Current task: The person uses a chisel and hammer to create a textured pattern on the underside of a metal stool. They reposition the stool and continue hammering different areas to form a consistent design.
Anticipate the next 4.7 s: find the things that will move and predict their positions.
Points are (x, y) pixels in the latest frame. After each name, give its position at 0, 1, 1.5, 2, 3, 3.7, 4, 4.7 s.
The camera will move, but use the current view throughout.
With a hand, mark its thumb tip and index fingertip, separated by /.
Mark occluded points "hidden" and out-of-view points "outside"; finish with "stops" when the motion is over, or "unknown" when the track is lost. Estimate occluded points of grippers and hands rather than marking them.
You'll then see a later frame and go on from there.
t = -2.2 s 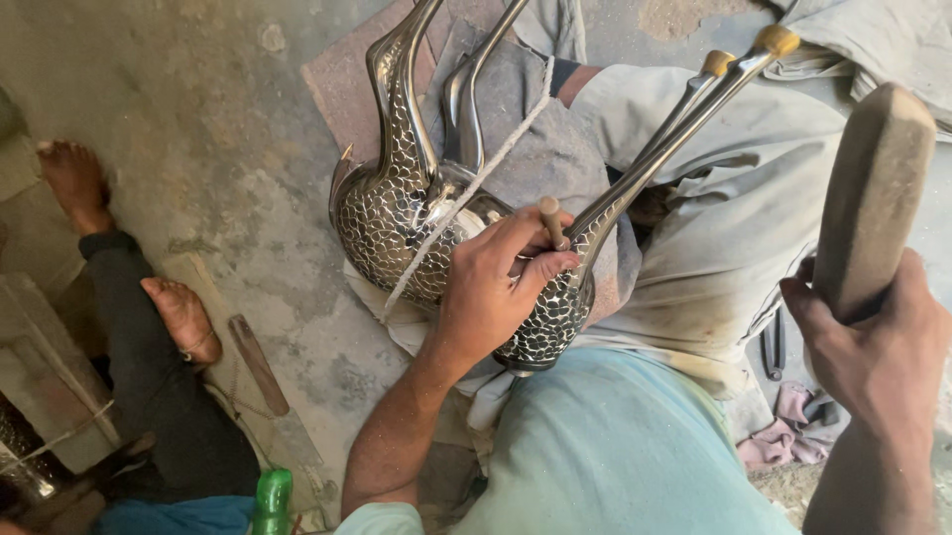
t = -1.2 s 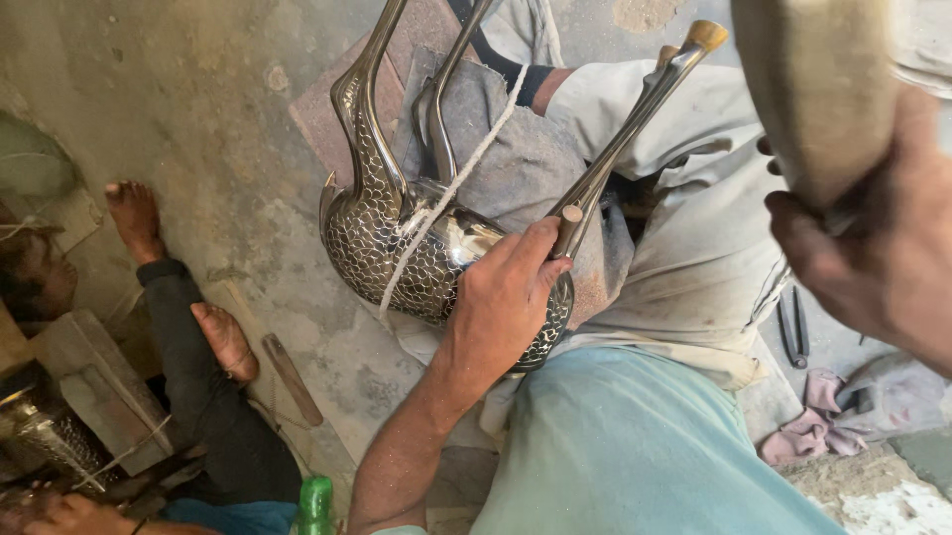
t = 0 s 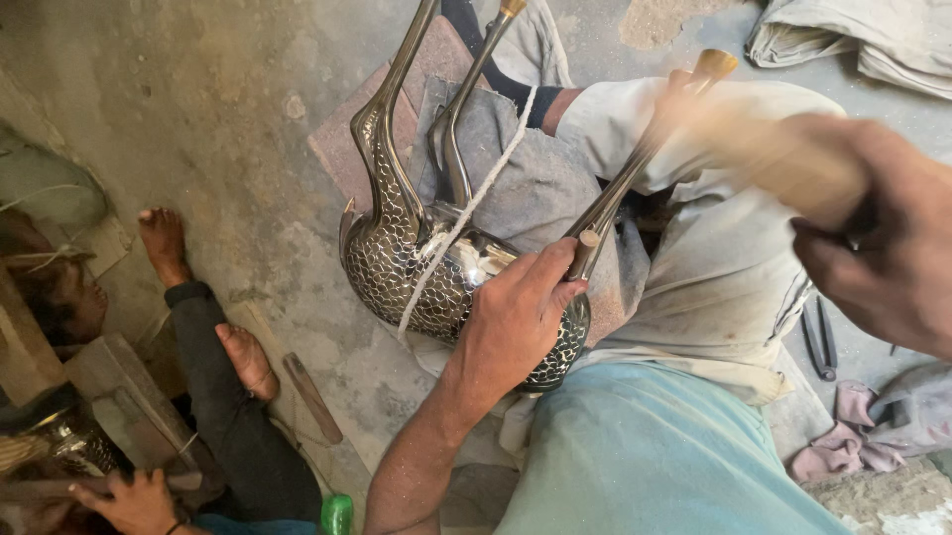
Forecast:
wooden mallet block: (773, 156) (799, 187) (722, 250) (793, 215) (756, 177) (776, 120) (683, 166) (682, 153)
left hand: (586, 287)/(578, 239) (580, 296)/(582, 248) (580, 299)/(586, 254) (568, 287)/(560, 241) (566, 292)/(566, 247) (589, 272)/(583, 229) stops
right hand: (796, 232)/(793, 133) (805, 266)/(805, 171) (809, 301)/(773, 216) (823, 280)/(825, 221) (773, 244)/(755, 171) (749, 231)/(789, 200) (748, 211)/(751, 168) (733, 216)/(743, 175)

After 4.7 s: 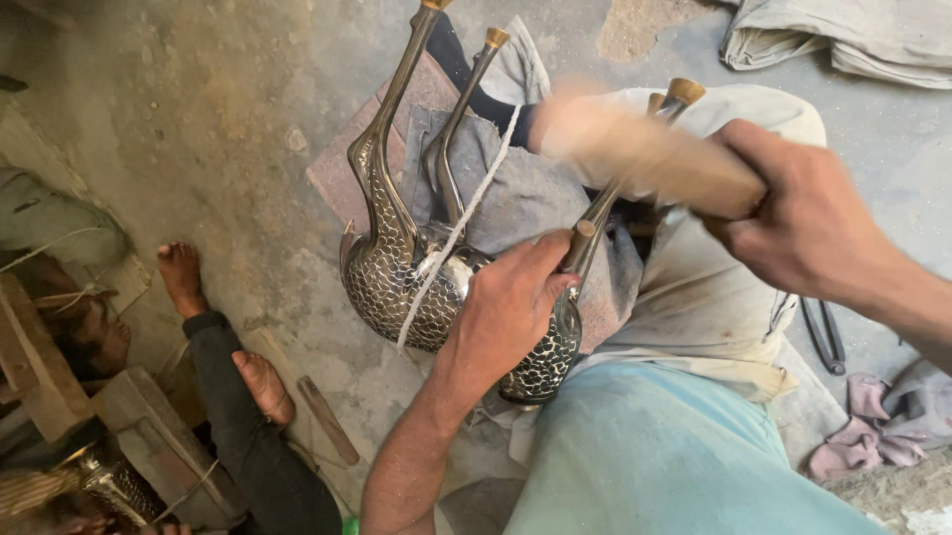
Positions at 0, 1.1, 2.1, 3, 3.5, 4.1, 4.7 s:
wooden mallet block: (657, 156) (691, 122) (648, 202) (627, 210) (701, 118) (656, 127) (700, 84)
wooden-handled chisel: (577, 248) (582, 253) (586, 255) (556, 261) (530, 235) stops
left hand: (579, 279)/(570, 236) (573, 286)/(577, 237) (569, 290)/(577, 245) (553, 294)/(545, 254) (548, 268)/(526, 235) stops
right hand: (711, 212)/(716, 173) (694, 236)/(698, 203) (719, 252)/(720, 205) (706, 263)/(718, 215) (733, 244)/(738, 134) (747, 177)/(706, 104) (722, 195)/(721, 111)

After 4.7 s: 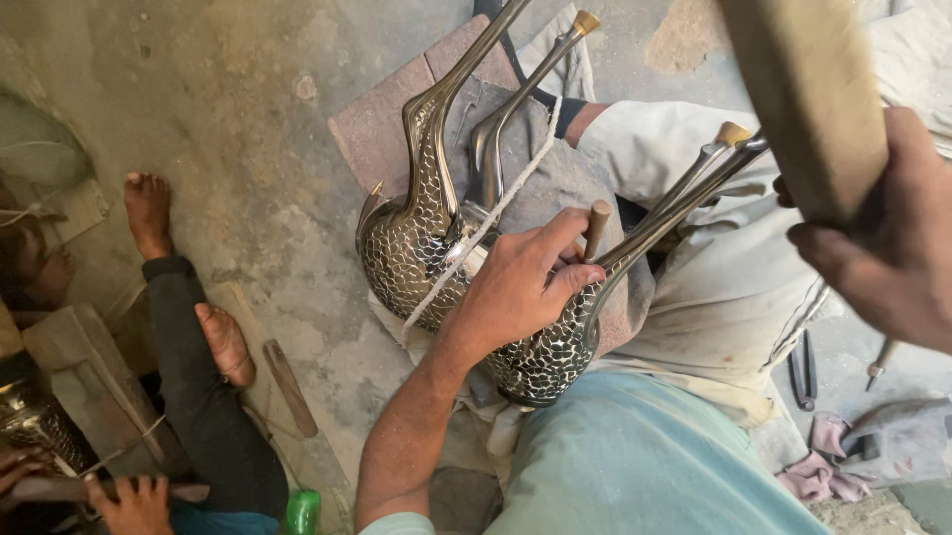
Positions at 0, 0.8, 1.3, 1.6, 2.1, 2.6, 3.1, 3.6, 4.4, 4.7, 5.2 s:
wooden mallet block: (811, 104) (713, 194) (731, 185) (710, 210) (749, 201) (735, 173) (703, 198) (721, 222) (835, 221) (727, 265) (849, 238)
wooden-handled chisel: (595, 232) (596, 242) (599, 241) (596, 249) (567, 259) (565, 260) (568, 262) (571, 266) (578, 277) (584, 281) (626, 233)
left hand: (604, 270)/(589, 228) (601, 275)/(599, 228) (599, 279)/(597, 233) (597, 284)/(594, 235) (576, 294)/(566, 249) (575, 295)/(564, 253) (575, 298)/(568, 250) (575, 297)/(571, 252) (585, 309)/(578, 259) (590, 307)/(583, 260) (625, 276)/(627, 218)
right hand: (804, 223)/(827, 136) (848, 207)/(802, 156) (854, 218)/(810, 148) (848, 239)/(800, 178) (862, 222)/(828, 184) (824, 218)/(780, 153) (822, 217)/(777, 162) (841, 242)/(794, 187) (866, 282)/(861, 216) (867, 312)/(843, 234) (831, 288)/(879, 250)

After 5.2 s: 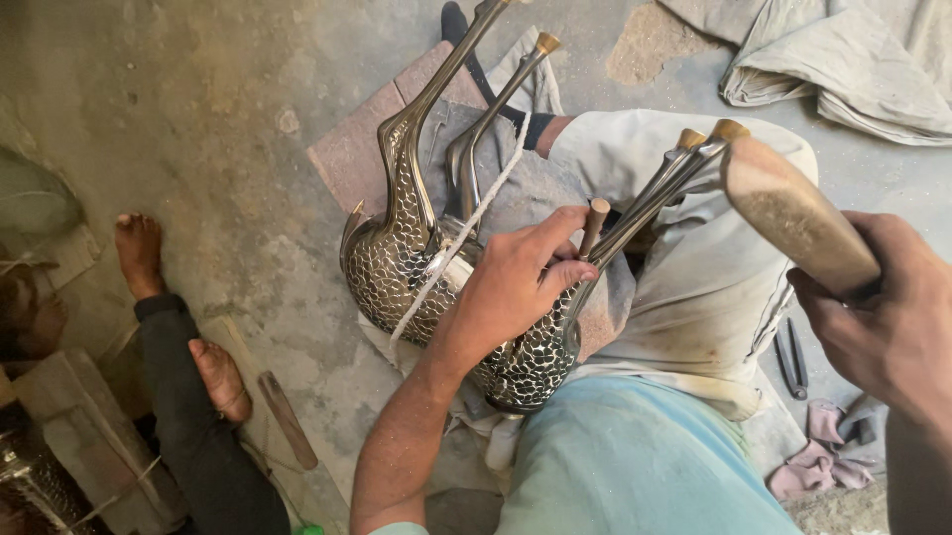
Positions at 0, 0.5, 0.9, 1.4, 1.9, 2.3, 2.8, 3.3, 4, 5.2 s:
wooden mallet block: (803, 218) (755, 216) (841, 210) (743, 253) (738, 248) (877, 223) (894, 227) (843, 231) (771, 241) (825, 242)
wooden-handled chisel: (592, 229) (622, 243) (633, 250) (626, 258) (625, 258) (633, 250) (635, 250) (636, 246) (635, 246) (659, 246)
left hand: (595, 271)/(591, 215) (607, 275)/(621, 234) (602, 277)/(637, 233) (604, 277)/(634, 238) (604, 275)/(635, 238) (603, 275)/(638, 234) (601, 275)/(636, 236) (604, 276)/(633, 232) (608, 273)/(634, 233) (623, 265)/(658, 234)
right hand: (793, 268)/(832, 228) (810, 266)/(818, 206) (792, 280)/(822, 230) (807, 292)/(811, 246) (801, 292)/(805, 241) (791, 262)/(823, 219) (798, 272)/(828, 222) (804, 275)/(835, 231) (832, 296)/(833, 229) (817, 297)/(845, 252)

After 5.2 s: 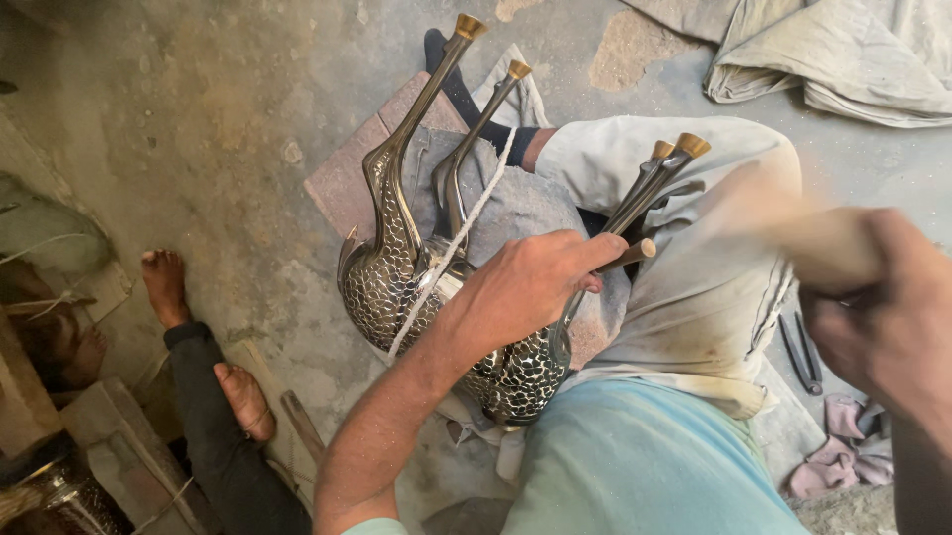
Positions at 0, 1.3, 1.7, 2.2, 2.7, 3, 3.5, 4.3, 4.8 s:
wooden mallet block: (803, 238) (856, 222) (819, 224) (735, 251) (827, 219) (874, 217) (891, 201) (886, 187) (872, 203)
wooden-handled chisel: (626, 256) (632, 254) (609, 251) (617, 261) (622, 260) (622, 260) (626, 232) (642, 237) (643, 235)
left hand: (594, 276)/(624, 244) (591, 264)/(632, 239) (593, 280)/(619, 231) (590, 283)/(618, 246) (590, 286)/(618, 246) (592, 285)/(620, 245) (610, 261)/(626, 213) (616, 263)/(637, 225) (617, 262)/(637, 223)
right hand: (800, 293)/(824, 247) (799, 271)/(820, 229) (814, 271)/(825, 243) (804, 286)/(797, 242) (753, 289)/(765, 256) (768, 275)/(781, 257) (823, 262)/(884, 211) (809, 251)/(854, 189) (809, 256)/(828, 216)

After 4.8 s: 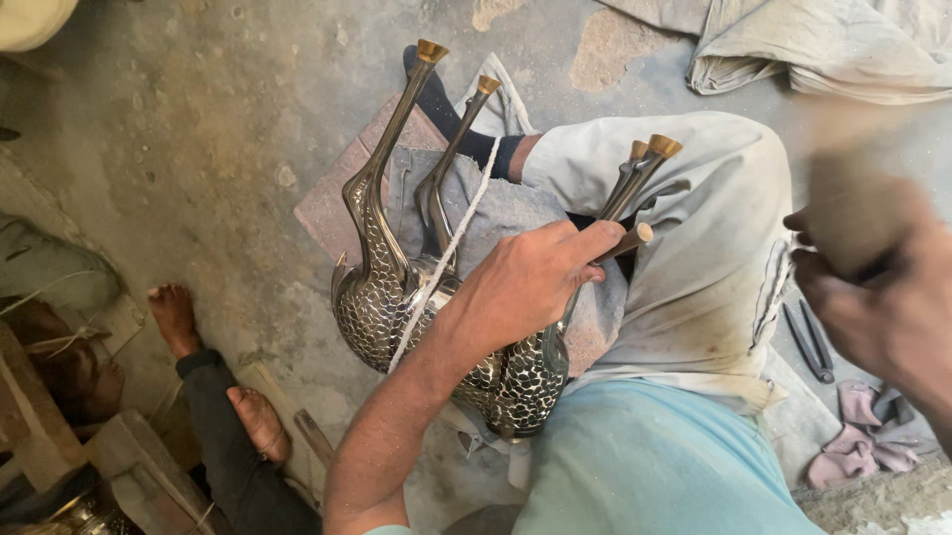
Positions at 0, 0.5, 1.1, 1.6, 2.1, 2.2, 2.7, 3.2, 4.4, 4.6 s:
wooden mallet block: (860, 193) (753, 227) (853, 198) (850, 170) (813, 129) (822, 104) (910, 52) (937, 31) (822, 85) (832, 77)
wooden-handled chisel: (625, 244) (621, 243) (607, 220) (574, 173) (620, 174) (627, 168) (653, 136) (650, 136) (644, 150) (643, 152)
left hand: (601, 272)/(618, 233) (602, 274)/(617, 229) (604, 250)/(609, 196) (598, 222)/(579, 183) (625, 212)/(619, 160) (636, 205)/(628, 154) (651, 183)/(650, 132) (646, 188)/(645, 134) (642, 199)/(643, 145) (643, 198)/(644, 142)
right hand: (800, 251)/(816, 209) (836, 285)/(812, 203) (858, 273)/(895, 218) (809, 252)/(873, 204) (909, 208)/(912, 112) (940, 188)/(940, 103) (925, 153)/outside (911, 148)/outside (922, 164)/(930, 56) (939, 143)/(937, 47)

